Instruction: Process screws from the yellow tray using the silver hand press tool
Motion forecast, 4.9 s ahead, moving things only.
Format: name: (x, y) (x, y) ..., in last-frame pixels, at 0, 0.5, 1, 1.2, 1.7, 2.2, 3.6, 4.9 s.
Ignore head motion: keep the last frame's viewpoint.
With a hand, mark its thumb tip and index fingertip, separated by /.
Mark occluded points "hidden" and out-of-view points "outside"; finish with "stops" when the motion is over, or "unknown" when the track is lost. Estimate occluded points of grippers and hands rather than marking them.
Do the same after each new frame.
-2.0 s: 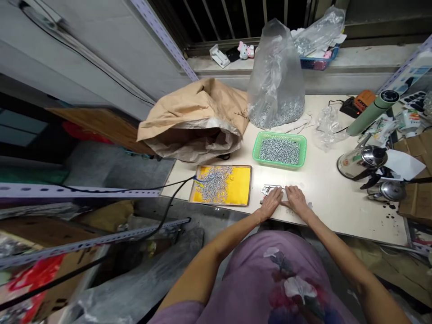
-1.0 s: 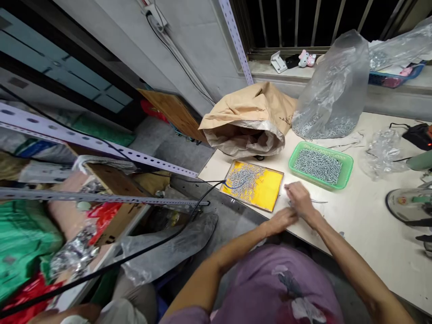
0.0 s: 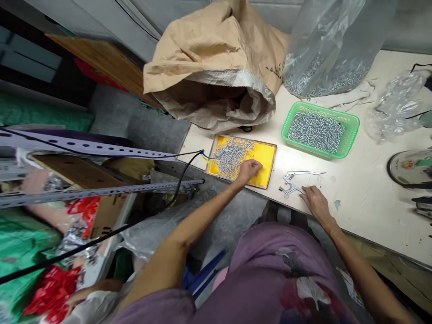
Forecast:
left hand: (260, 166)/(261, 167) (286, 183)/(285, 186) (284, 186)/(283, 188) (284, 186)/(283, 188) (284, 186)/(284, 187) (300, 190)/(305, 180) (305, 204)/(309, 193) (282, 180)/(282, 181)
right hand: (303, 193)/(301, 188) (303, 193)/(300, 190) (304, 193)/(301, 192) (305, 193)/(301, 192) (302, 189)/(307, 170) (303, 189)/(304, 176) (308, 175)/(306, 175) (310, 191)/(305, 192)

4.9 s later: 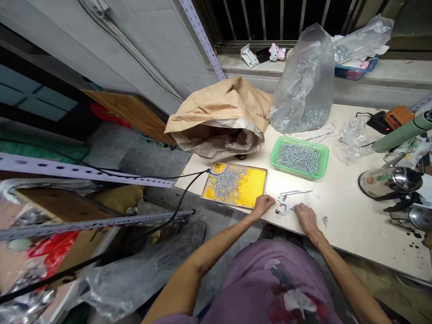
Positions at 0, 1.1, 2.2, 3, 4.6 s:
silver hand press tool: (288, 202) (293, 202) (291, 203) (299, 204) (291, 202)
left hand: (273, 201)/(274, 202) (283, 209)/(283, 211) (281, 210)/(281, 215) (295, 209)/(300, 196) unknown
right hand: (299, 210)/(296, 211) (304, 211)/(299, 210) (298, 211)/(296, 190) (301, 208)/(300, 195) (282, 204)/(281, 207)

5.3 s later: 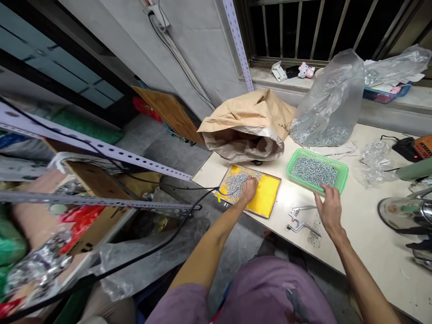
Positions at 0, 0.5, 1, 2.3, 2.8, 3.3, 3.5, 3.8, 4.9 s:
silver hand press tool: (300, 219) (300, 217) (301, 217) (299, 217) (299, 220) (310, 223) (309, 225) (310, 223) (296, 211)
left hand: (255, 181)/(256, 183) (252, 187)/(254, 188) (290, 222)/(289, 222) (290, 225)/(288, 226) (290, 223)/(289, 223) (305, 227)/(311, 217) (306, 224)/(306, 222) (306, 221)/(308, 220) (262, 199)/(265, 199)
right hand: (314, 193)/(317, 184) (312, 228)/(308, 220) (310, 228)/(306, 226) (306, 226)/(309, 206) (307, 225)/(309, 212) (311, 227)/(312, 217) (315, 226)/(311, 225) (313, 225)/(312, 223) (286, 213)/(285, 215)

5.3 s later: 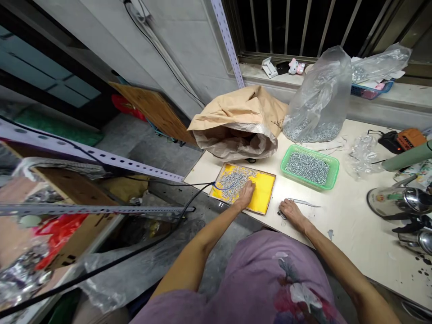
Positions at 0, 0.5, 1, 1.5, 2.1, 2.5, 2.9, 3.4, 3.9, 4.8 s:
silver hand press tool: (293, 205) (292, 211) (292, 209) (293, 210) (293, 210) (293, 210) (292, 211) (291, 211) (291, 212) (300, 215)
left hand: (251, 189)/(255, 188) (270, 197)/(271, 198) (282, 210)/(280, 212) (283, 211)/(281, 215) (282, 212)/(281, 213) (282, 216)/(280, 217) (282, 218)/(280, 218) (281, 218)/(280, 219) (281, 218)/(280, 219) (294, 221)/(301, 209)
right hand: (282, 208)/(281, 211) (313, 184)/(312, 180) (301, 224)/(299, 223) (304, 225)/(299, 223) (308, 225)/(301, 224) (307, 226)/(300, 223) (300, 223)/(301, 207) (297, 221)/(301, 200) (296, 220)/(301, 202) (299, 221)/(301, 208)

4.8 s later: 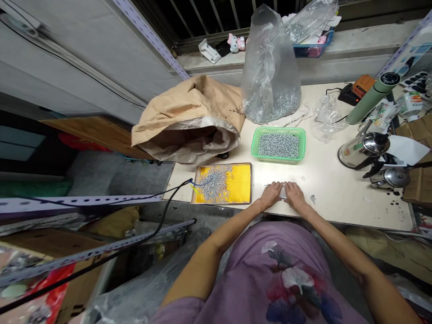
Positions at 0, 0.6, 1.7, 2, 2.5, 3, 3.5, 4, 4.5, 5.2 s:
silver hand press tool: (283, 191) (285, 191) (271, 187) (267, 192) (273, 190) (280, 188) (280, 188) (279, 189) (282, 190) (288, 190)
left hand: (280, 197)/(283, 185) (283, 192)/(282, 192) (246, 192)/(248, 193) (231, 173)/(232, 176) (245, 181)/(247, 181) (274, 197)/(273, 198) (274, 198)/(273, 199) (274, 200)/(273, 201) (279, 198)/(277, 193) (288, 192)/(286, 191)
right hand: (284, 197)/(283, 184) (288, 192)/(286, 193) (262, 194)/(263, 197) (263, 168)/(259, 163) (283, 198)/(281, 197) (294, 194)/(291, 195) (294, 195)/(290, 195) (290, 196)/(285, 177) (289, 193)/(288, 184) (291, 188)/(289, 190)

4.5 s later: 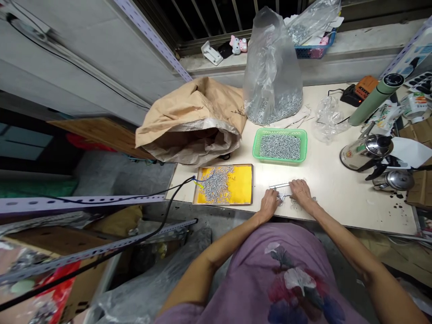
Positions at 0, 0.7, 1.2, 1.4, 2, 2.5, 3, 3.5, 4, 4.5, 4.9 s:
silver hand press tool: (283, 192) (289, 191) (280, 195) (278, 195) (270, 200) (275, 197) (278, 195) (279, 194) (278, 195) (277, 195) (283, 196)
left hand: (279, 199)/(278, 194) (288, 193)/(287, 193) (287, 208)/(296, 204) (289, 212)/(297, 206) (231, 180)/(233, 180) (231, 173)/(234, 173) (273, 201)/(272, 203) (272, 202)/(271, 205) (272, 205)/(271, 206) (272, 204)/(272, 206) (278, 203)/(279, 196)
right hand: (290, 195)/(288, 186) (292, 190)/(290, 191) (294, 185)/(293, 184) (292, 182)/(289, 182) (265, 189)/(262, 191) (286, 185)/(283, 182) (288, 202)/(287, 204) (290, 202)/(286, 203) (286, 202)/(284, 194) (286, 201)/(284, 183) (287, 201)/(285, 189)

